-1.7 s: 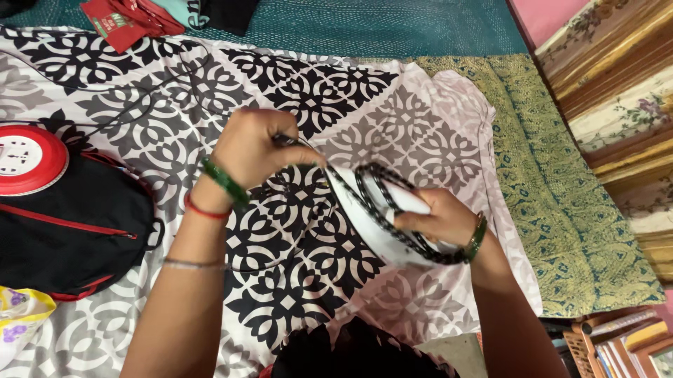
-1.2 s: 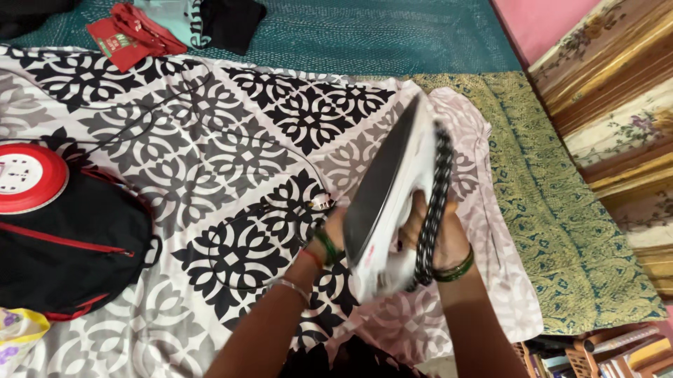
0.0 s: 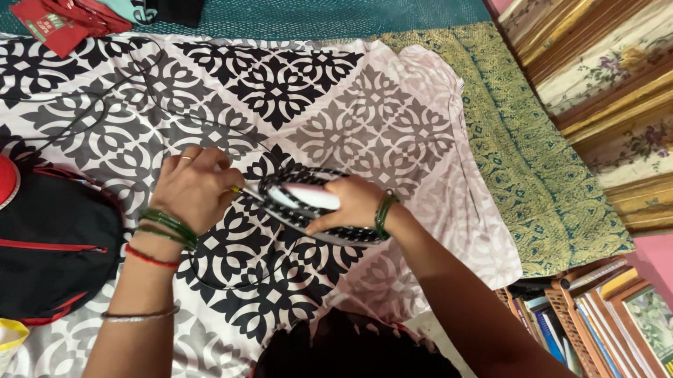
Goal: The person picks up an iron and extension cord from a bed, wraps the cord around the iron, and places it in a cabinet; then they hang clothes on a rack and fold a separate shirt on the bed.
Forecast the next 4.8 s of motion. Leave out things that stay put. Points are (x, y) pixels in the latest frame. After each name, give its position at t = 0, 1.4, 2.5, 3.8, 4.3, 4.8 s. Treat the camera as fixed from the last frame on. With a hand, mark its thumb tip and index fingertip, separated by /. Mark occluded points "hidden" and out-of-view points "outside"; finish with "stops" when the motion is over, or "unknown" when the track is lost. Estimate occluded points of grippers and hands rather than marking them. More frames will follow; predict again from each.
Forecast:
white iron with braided cord: (310, 204) (217, 358) outside outside outside outside
left hand: (234, 193)/(238, 184) outside/(190, 338) outside outside outside outside
right hand: (309, 231)/(324, 202) outside/(229, 360) outside outside outside outside

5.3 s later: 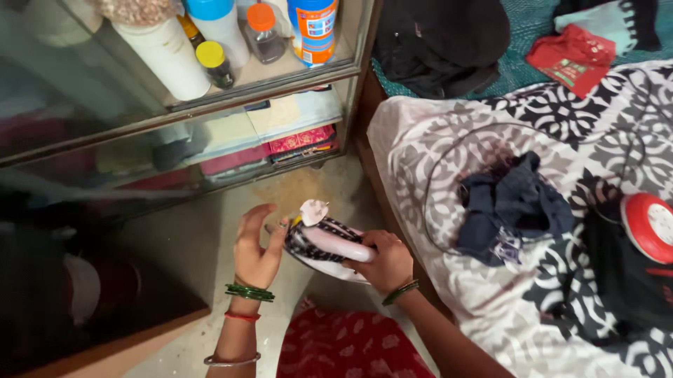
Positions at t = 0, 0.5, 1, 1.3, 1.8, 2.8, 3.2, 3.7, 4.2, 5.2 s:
white iron with braided cord: (334, 248) (317, 144) (289, 113) (287, 112) (288, 108) (298, 103) stops
sliding glass cabinet panel: (158, 158) (158, 158) (158, 158) (158, 158) (158, 158) (221, 148) (266, 134) (254, 137) stops
left hand: (283, 223)/(271, 208) (291, 166)/(294, 170) (263, 119)/(275, 122) (259, 111)/(277, 117) (272, 130)/(275, 139) (292, 148)/(288, 138) (333, 136)/(334, 128) (345, 136)/(342, 123) (379, 121)/(375, 94) (508, 226)/(529, 199)
right hand: (347, 266)/(364, 246) (325, 152)/(337, 143) (301, 117)/(307, 101) (297, 111)/(301, 96) (301, 109)/(306, 95) (310, 140)/(310, 127) (337, 136)/(333, 125) (347, 136)/(345, 122) (382, 125)/(380, 97) (528, 219)/(527, 213)

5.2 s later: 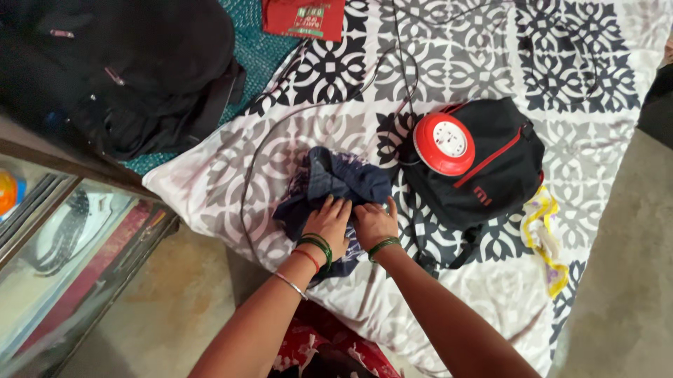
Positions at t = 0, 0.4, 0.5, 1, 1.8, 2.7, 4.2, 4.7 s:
navy shorts with patterned trim: (334, 205) (338, 217) (336, 218) (208, 295) outside hidden hidden hidden
left hand: (345, 239)/(347, 201) (333, 202)/(319, 198) (326, 197)/(303, 200) (120, 334)/(103, 324) unknown
right hand: (359, 217)/(356, 210) (370, 196)/(377, 204) (361, 192)/(370, 204) (150, 345)/(135, 319) unknown

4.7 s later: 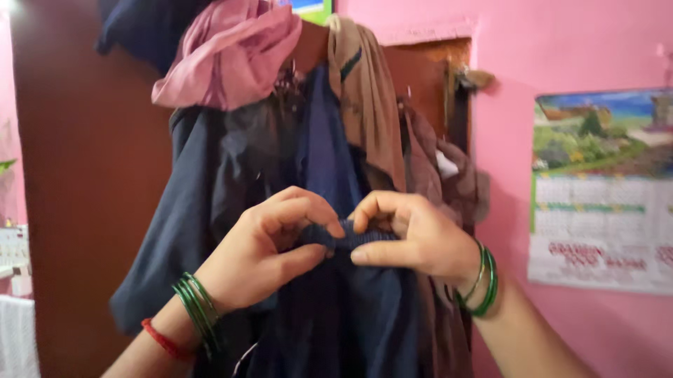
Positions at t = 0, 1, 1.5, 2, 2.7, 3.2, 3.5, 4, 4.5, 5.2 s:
navy shorts with patterned trim: (342, 305) (324, 173) (308, 186) (318, 211) (329, 216) stops
orange-brown wooden door: (210, 200) (210, 200) (210, 200) (210, 200) (210, 200) (210, 200) (210, 200) (223, 323) (195, 366) outside
left hand: (323, 252)/(335, 233) (313, 61)/(312, 60) (286, 71)/(286, 67) (299, 152)/(285, 125) (332, 306)/(330, 252) outside outside outside outside outside
right hand: (359, 262)/(358, 233) (328, 62)/(319, 56) (307, 76)/(301, 74) (319, 159)/(319, 136) (335, 307)/(330, 257) outside outside outside outside outside

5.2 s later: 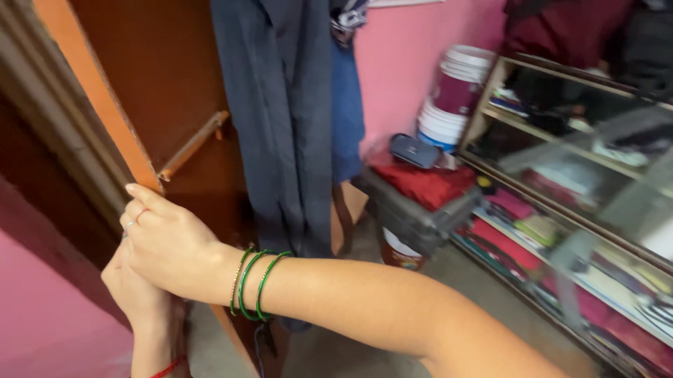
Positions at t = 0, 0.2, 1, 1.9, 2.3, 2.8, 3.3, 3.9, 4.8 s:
orange-brown wooden door: (195, 147) (241, 161) (466, 197) (614, 348) (614, 348) hidden hidden hidden hidden
left hand: (134, 232)/(157, 234) (211, 244)/(229, 250) (451, 219)/(460, 232) outside outside outside outside outside outside
right hand: (153, 251)/(154, 235) (232, 261)/(229, 244) (474, 238)/(472, 234) outside outside outside outside outside outside

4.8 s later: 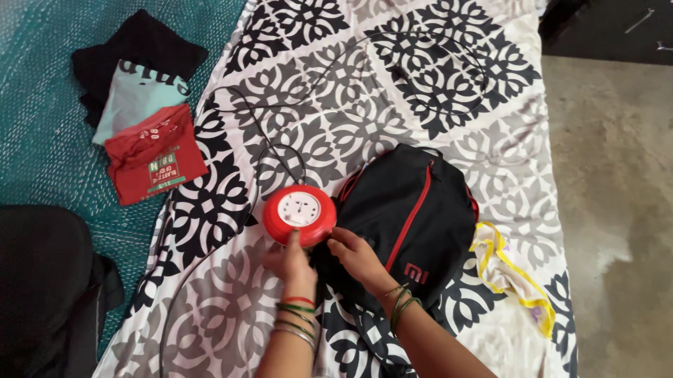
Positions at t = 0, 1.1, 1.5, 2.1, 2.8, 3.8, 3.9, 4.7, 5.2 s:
red and white extension cord reel: (300, 214) (278, 214) (278, 214) (278, 214) (278, 214) hidden hidden hidden hidden
black backpack with red zipper: (405, 226) (403, 248) (401, 317) outside outside outside outside outside outside
left hand: (294, 231)/(280, 241) (374, 246)/(342, 237) (366, 327)/(352, 320) outside outside outside outside outside outside
right hand: (334, 241)/(334, 229) (441, 270)/(435, 273) (441, 326)/(430, 324) outside outside outside outside outside outside

